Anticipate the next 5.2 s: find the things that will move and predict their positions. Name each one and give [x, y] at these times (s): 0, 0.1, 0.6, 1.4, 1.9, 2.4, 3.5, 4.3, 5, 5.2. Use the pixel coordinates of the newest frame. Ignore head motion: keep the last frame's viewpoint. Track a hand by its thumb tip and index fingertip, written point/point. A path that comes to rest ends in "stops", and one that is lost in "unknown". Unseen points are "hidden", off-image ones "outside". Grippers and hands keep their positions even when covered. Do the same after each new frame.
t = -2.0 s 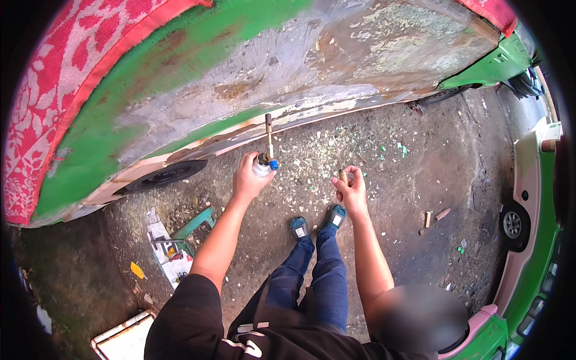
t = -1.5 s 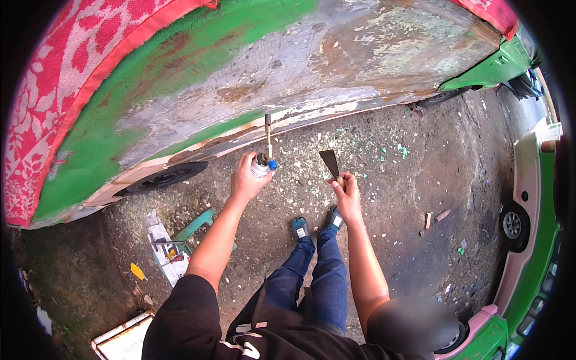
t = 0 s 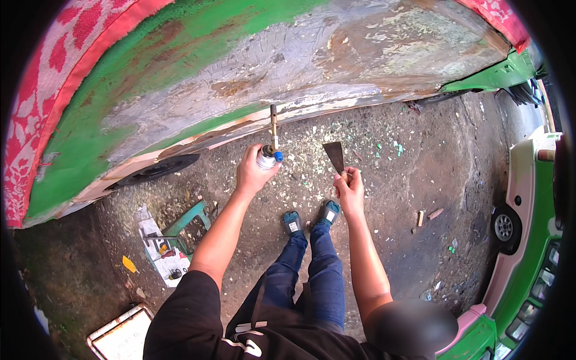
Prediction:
gas canister blowtorch with blue knob: [268, 152] [270, 153] [271, 152] [270, 154] [268, 154] [270, 155] [278, 152] [282, 155] [275, 156] [271, 157]
metal paint scraper with wooden handle: [336, 158] [336, 157] [338, 157] [337, 159] [338, 161] [337, 164] [343, 165] [344, 169] [340, 166] [337, 166]
left hand: [278, 164]/[264, 146] [279, 165]/[265, 146] [280, 164]/[266, 147] [279, 165]/[264, 147] [278, 166]/[264, 149] [280, 167]/[264, 150] [286, 164]/[271, 146] [291, 167]/[276, 149] [285, 168]/[270, 150] [282, 168]/[266, 152]
right hand: [336, 176]/[342, 171] [336, 175]/[343, 171] [338, 174]/[343, 169] [337, 175]/[343, 171] [338, 177]/[345, 173] [337, 179]/[343, 175] [343, 182]/[348, 178] [343, 185]/[349, 181] [339, 183]/[346, 178] [337, 183]/[344, 178]

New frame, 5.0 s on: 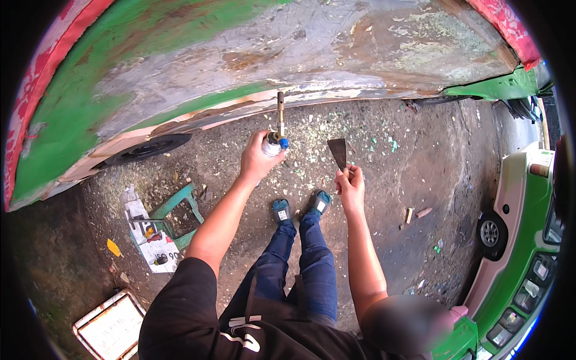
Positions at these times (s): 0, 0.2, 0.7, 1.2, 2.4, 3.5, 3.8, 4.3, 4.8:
gas canister blowtorch with blue knob: [274, 139] [270, 140] [267, 140] [250, 149] [240, 158] [248, 157] stops
metal paint scraper with wooden handle: [339, 155] [337, 155] [334, 151] [301, 87] [305, 84] [292, 86] [302, 86] [303, 82] [311, 84]
left hand: [284, 152]/[270, 133] [280, 153]/[265, 134] [277, 152]/[262, 133] [261, 162]/[246, 140] [251, 170]/[236, 150] [259, 173]/[246, 150] stops
right hand: [338, 172]/[344, 168] [336, 172]/[342, 168] [334, 168]/[339, 163] [311, 98]/[320, 92] [306, 95]/[314, 89] [308, 97]/[316, 93] stops

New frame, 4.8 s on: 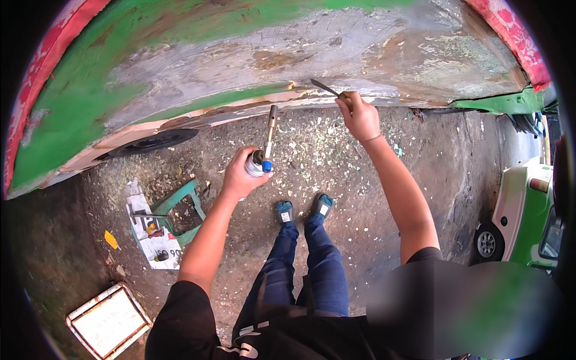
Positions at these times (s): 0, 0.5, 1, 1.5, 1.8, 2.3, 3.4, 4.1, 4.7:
gas canister blowtorch with blue knob: [258, 159] [254, 165] [246, 169] [248, 162] [253, 159] [245, 166] [243, 171] [259, 164] [262, 163]
metal paint scraper with wooden handle: [328, 88] [315, 87] [323, 88] [316, 88] [311, 92] [294, 97] [285, 93] [333, 103] [316, 101]
left hand: [269, 173]/[256, 150] [264, 179]/[252, 155] [259, 183]/[245, 159] [261, 176]/[249, 153] [266, 173]/[253, 151] [259, 179]/[245, 157] [257, 183]/[243, 161] [271, 178]/[259, 155] [275, 175]/[261, 152]
right hand: [327, 102]/[335, 97] [318, 98]/[326, 94] [332, 102]/[340, 97] [328, 99]/[336, 96] [322, 103]/[331, 99] [304, 96]/[312, 94] [293, 100]/[298, 95] [331, 107]/[340, 98] [328, 118]/[333, 108]

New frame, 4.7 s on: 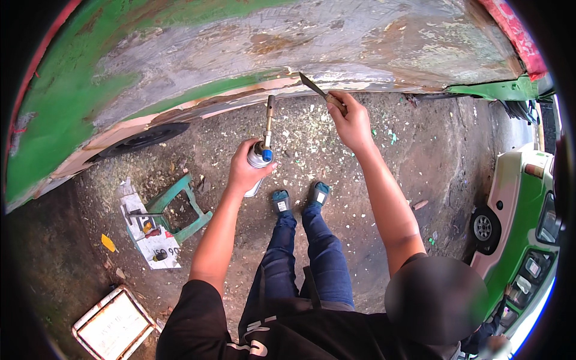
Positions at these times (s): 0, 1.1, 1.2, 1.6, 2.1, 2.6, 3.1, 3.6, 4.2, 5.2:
gas canister blowtorch with blue knob: [260, 152] [240, 163] [241, 164] [247, 164] [256, 155] [261, 146] [264, 156] [270, 144] [267, 136] [258, 145]
metal paint scraper with wooden handle: [315, 87] [282, 80] [281, 82] [297, 73] [325, 81] [316, 77] [320, 84] [368, 97] [346, 92] [339, 102]
left hand: [274, 165]/[259, 142] [255, 175]/[239, 152] [257, 176]/[241, 154] [262, 177]/[247, 154] [270, 169]/[256, 144] [277, 162]/[261, 136] [280, 170]/[262, 147] [285, 160]/[266, 138] [286, 153]/[268, 130] [273, 159]/[257, 137]
right hand: [328, 105]/[332, 94] [290, 88]/[290, 83] [291, 88]/[290, 82] [304, 85]/[305, 78] [332, 88]/[336, 78] [331, 90]/[334, 82] [334, 96]/[337, 89] [386, 124]/[384, 106] [362, 108]/[360, 105] [349, 115]/[348, 113]

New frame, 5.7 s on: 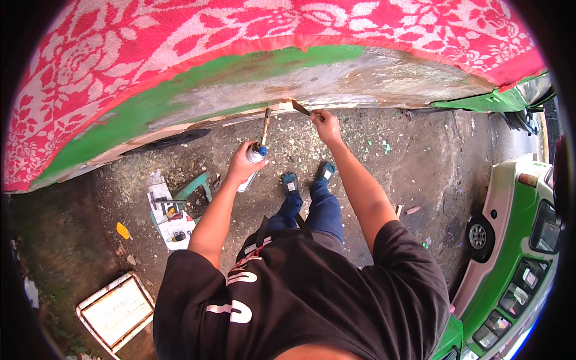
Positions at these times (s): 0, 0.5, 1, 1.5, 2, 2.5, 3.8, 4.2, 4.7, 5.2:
gas canister blowtorch with blue knob: [256, 151] [250, 153] [250, 151] [262, 149] [266, 143] [268, 148] [303, 144] [310, 138] [314, 140] [308, 145]
metal paint scraper with wooden handle: [301, 109] [299, 103] [290, 104] [300, 102] [315, 108] [313, 110] [347, 133] [349, 126] stops
left hand: [266, 162]/[255, 143] [262, 163]/[250, 145] [261, 161]/[250, 143] [272, 161]/[261, 143] [275, 154]/[265, 138] [277, 159]/[267, 141] [305, 158]/[296, 134] [312, 155]/[305, 129] [315, 154]/[309, 129] [311, 158]/[302, 134]
right hand: [311, 117]/[314, 112] [308, 110]/[308, 104] [298, 107]/[300, 107] [307, 110]/[311, 104] [319, 114]/[322, 106] [322, 122]/[325, 113] [329, 153]/[336, 157] [323, 147]/[334, 150] [332, 147]/[339, 148] [324, 154]/[337, 154]

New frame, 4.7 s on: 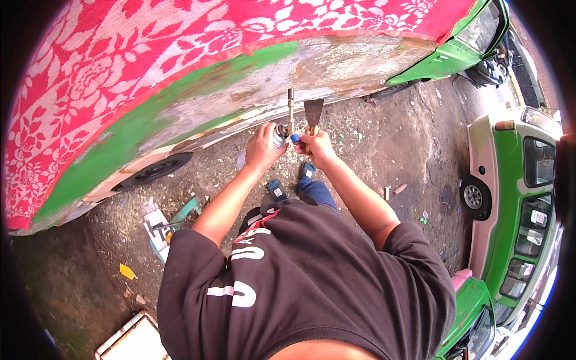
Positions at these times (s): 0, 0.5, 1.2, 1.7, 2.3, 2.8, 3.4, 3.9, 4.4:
gas canister blowtorch with blue knob: [281, 133] [277, 138] [271, 185] [232, 230] [185, 276] [177, 267] [181, 264] stops
metal paint scraper with wooden handle: [313, 113] [308, 113] [319, 135] [258, 164] [176, 215] [170, 222] [169, 227] [171, 231] [163, 216]
left hand: [285, 145]/[274, 124] [282, 150]/[269, 129] [278, 192]/[262, 179] [243, 231]/[221, 230] [193, 274]/[178, 277] [183, 265]/[173, 269] [186, 262]/[178, 266] stops
right hand: [298, 136]/[305, 135] [291, 142]/[302, 139] [316, 158]/[324, 158] [274, 182]/[275, 184] [189, 232]/[191, 227] [169, 227]/[175, 219] [178, 230]/[177, 225] stops

